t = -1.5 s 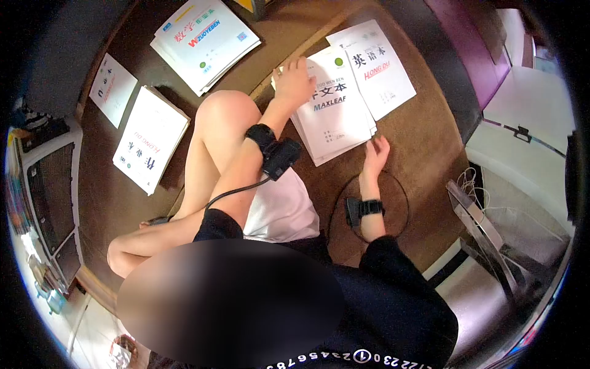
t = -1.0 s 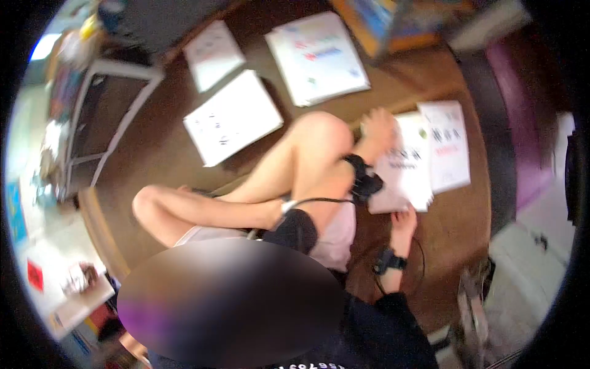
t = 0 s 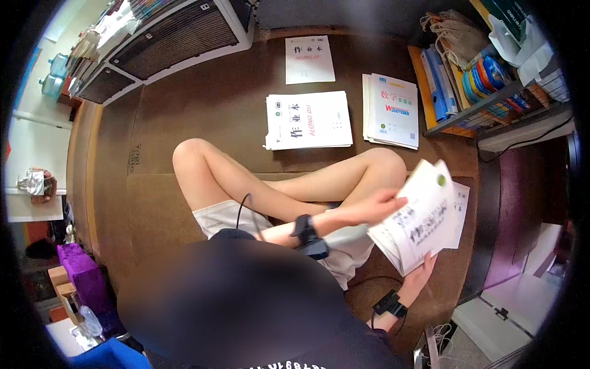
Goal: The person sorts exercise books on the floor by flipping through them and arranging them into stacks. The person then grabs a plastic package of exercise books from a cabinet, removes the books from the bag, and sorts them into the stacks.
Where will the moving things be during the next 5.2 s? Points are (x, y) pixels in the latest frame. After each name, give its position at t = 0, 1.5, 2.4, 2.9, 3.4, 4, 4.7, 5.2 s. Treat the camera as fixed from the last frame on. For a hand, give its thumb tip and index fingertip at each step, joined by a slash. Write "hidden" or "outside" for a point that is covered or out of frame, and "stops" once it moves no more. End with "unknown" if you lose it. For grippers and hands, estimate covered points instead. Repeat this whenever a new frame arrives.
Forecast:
stack of white MAXLEAF composition books: (417, 220) (367, 215) (341, 202) (341, 188) (336, 197) (366, 213) (320, 143) (299, 129)
left hand: (407, 200)/(409, 204) (329, 204)/(340, 187) (306, 178)/(308, 174) (301, 183)/(305, 175) (303, 196)/(306, 188) (331, 212)/(327, 202) (284, 123)/(290, 134) (275, 121)/(278, 115)
right hand: (428, 251)/(433, 240) (444, 252)/(422, 215) (387, 198)/(394, 194) (400, 215)/(399, 198) (391, 202)/(390, 196) (430, 233)/(423, 199) (359, 132)/(365, 136) (339, 128)/(354, 115)

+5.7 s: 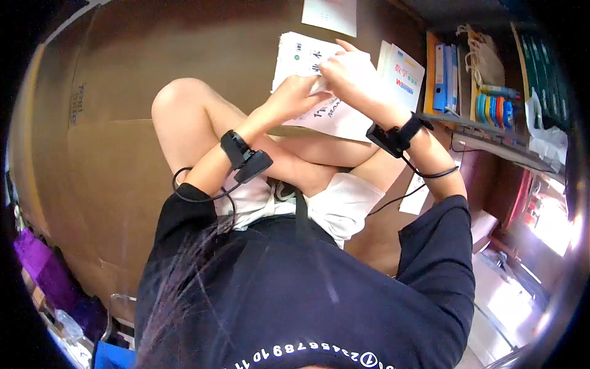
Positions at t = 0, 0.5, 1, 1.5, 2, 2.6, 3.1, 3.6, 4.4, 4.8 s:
stack of white MAXLEAF composition books: (334, 113) (381, 56) (352, 57) (339, 68) (327, 74) (319, 72) stops
white HONGDU English exercise books: (416, 194) (416, 194) (416, 194) (416, 194) (416, 194) (416, 194) (416, 194) (416, 186) (418, 166) (425, 158)
left hand: (331, 97)/(327, 85) (315, 71)/(318, 43) (327, 56)/(325, 43) (323, 64)/(317, 48) (309, 57)/(300, 60) (287, 63)/(281, 53) (299, 66)/(291, 66) (300, 64)/(289, 62) (289, 57)/(280, 61) (290, 63)/(280, 68)
right hand: (333, 80)/(325, 71) (442, 78)/(441, 72) (390, 70)/(391, 65) (381, 83)/(382, 72) (371, 76)/(368, 81) (361, 74)/(359, 74) (422, 93)/(410, 83) (412, 206)/(410, 205) (407, 190)/(408, 189) (414, 173)/(412, 172)

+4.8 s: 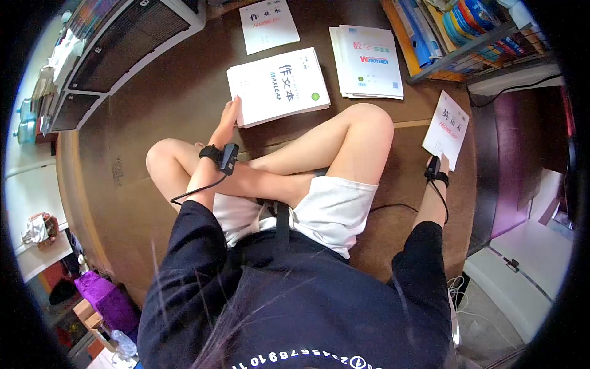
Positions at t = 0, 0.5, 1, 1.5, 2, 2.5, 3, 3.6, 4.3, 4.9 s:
white HONGDU English exercise books: (446, 129) (438, 147) (427, 166) (406, 151) (398, 179) (346, 105) (269, 82) (277, 79) (280, 81) (272, 110)
white ZUOYEBEN math exercise book: (370, 61) (370, 61) (370, 61) (370, 61) (370, 61) (370, 61) (370, 61) (370, 61) (359, 59) (356, 42)
left hand: (235, 96)/(240, 102) (233, 94)/(229, 91) (287, 108)/(286, 96) (355, 151)/(359, 117) (348, 188)/(350, 188) (294, 112)/(300, 105) (249, 112)/(242, 102) (235, 95)/(220, 86) (244, 94)/(236, 92) (244, 99)/(231, 93)
right hand: (442, 151)/(439, 150) (435, 176)/(435, 174) (434, 199)/(437, 193) (443, 208)/(450, 197) (446, 206)/(434, 182) (398, 128)/(399, 114) (306, 77)/(314, 61) (355, 54)/(367, 50) (369, 67)/(380, 70) (361, 36)/(371, 35)

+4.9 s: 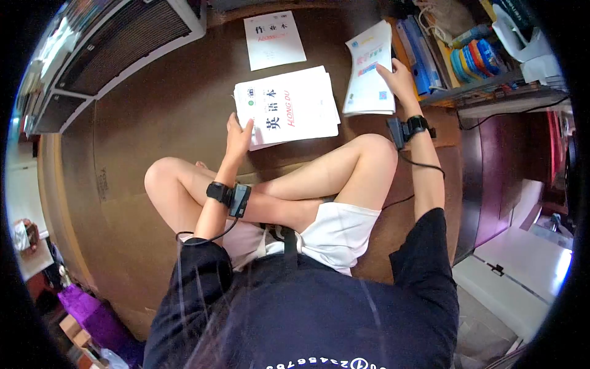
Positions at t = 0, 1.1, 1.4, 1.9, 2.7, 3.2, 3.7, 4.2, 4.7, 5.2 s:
white ZUOYEBEN math exercise book: (371, 71) (292, 110) (304, 103) (307, 99) (332, 203) (323, 199) (322, 200) (329, 205) (323, 203) (275, 197)
stack of white TANGDU math exercise books: hidden (289, 100) (300, 90) (304, 83) hidden hidden hidden hidden hidden (335, 209)
left hand: (251, 119)/(235, 111) (262, 120)/(262, 106) (267, 119)/(262, 99) (276, 110)/(268, 100) (301, 170)/(289, 153) (353, 242)/(350, 213) (334, 222)/(329, 217) (288, 213)/(283, 214) (344, 232)/(336, 222) (258, 202)/(265, 198)
right hand: (377, 66)/(384, 65) (331, 99)/(332, 86) (353, 87)/(352, 76) (350, 82)/(351, 75) (375, 202)/(384, 188) (373, 220)/(378, 211) (370, 225)/(380, 211) (378, 222)/(378, 218) (361, 235)/(371, 222) (374, 227)/(372, 216)

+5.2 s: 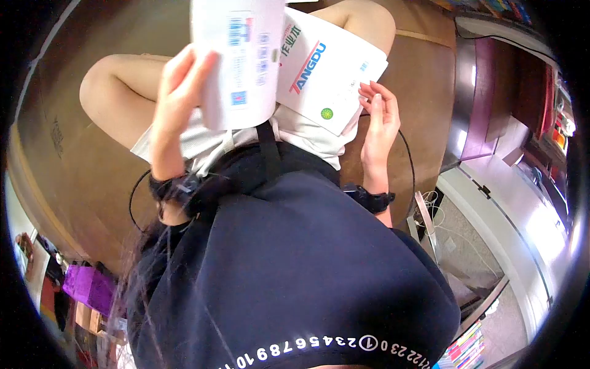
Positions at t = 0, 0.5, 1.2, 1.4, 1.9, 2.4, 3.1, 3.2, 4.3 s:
white ZUOYEBEN math exercise book: (240, 60) (306, 66) outside outside stops
stack of white TANGDU math exercise books: (323, 71) (308, 68) (288, 64) (293, 62) (304, 66) (320, 64) (308, 67) (308, 66) (315, 68)
left hand: (213, 54)/(224, 53) (320, 105)/(326, 90) (274, 90)/(274, 72) (281, 98)/(282, 79) (324, 106)/(324, 83) (349, 107)/(338, 94) (243, 34)/(239, 31) (250, 37)/(250, 36) (267, 117)/(282, 74)
right hand: (378, 95)/(372, 83) (328, 86)/(343, 67) outside outside (381, 73)/(383, 70) (368, 108)/(365, 82) (397, 66)/(398, 58) (384, 49)/(390, 38) (402, 24)/(381, 6)

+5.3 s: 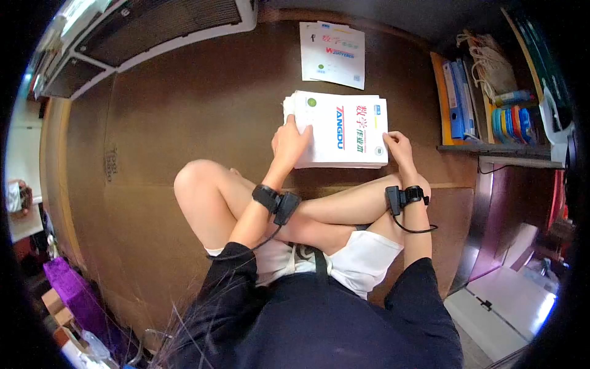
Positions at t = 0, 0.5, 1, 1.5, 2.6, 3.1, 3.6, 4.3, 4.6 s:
stack of white TANGDU math exercise books: (337, 129) (338, 131) (340, 132) (339, 129) (342, 128) (421, 107) (426, 123) (425, 118) (425, 118)
left hand: (309, 128)/(294, 124) (305, 125)/(287, 129) (292, 116)/(293, 126) (292, 109)/(298, 120) (308, 116)/(311, 120) (412, 65)/(398, 70) (435, 93)/(417, 82) (315, 53)/(302, 39) (137, 138)/(128, 131)
right hand: (385, 134)/(387, 134) (377, 124)/(372, 127) (390, 121)/(373, 125) (391, 120)/(372, 123) (381, 125)/(363, 128) (447, 134)/(432, 127) (438, 150)/(430, 144) (450, 163)/(443, 159) (500, 125)/(501, 125)

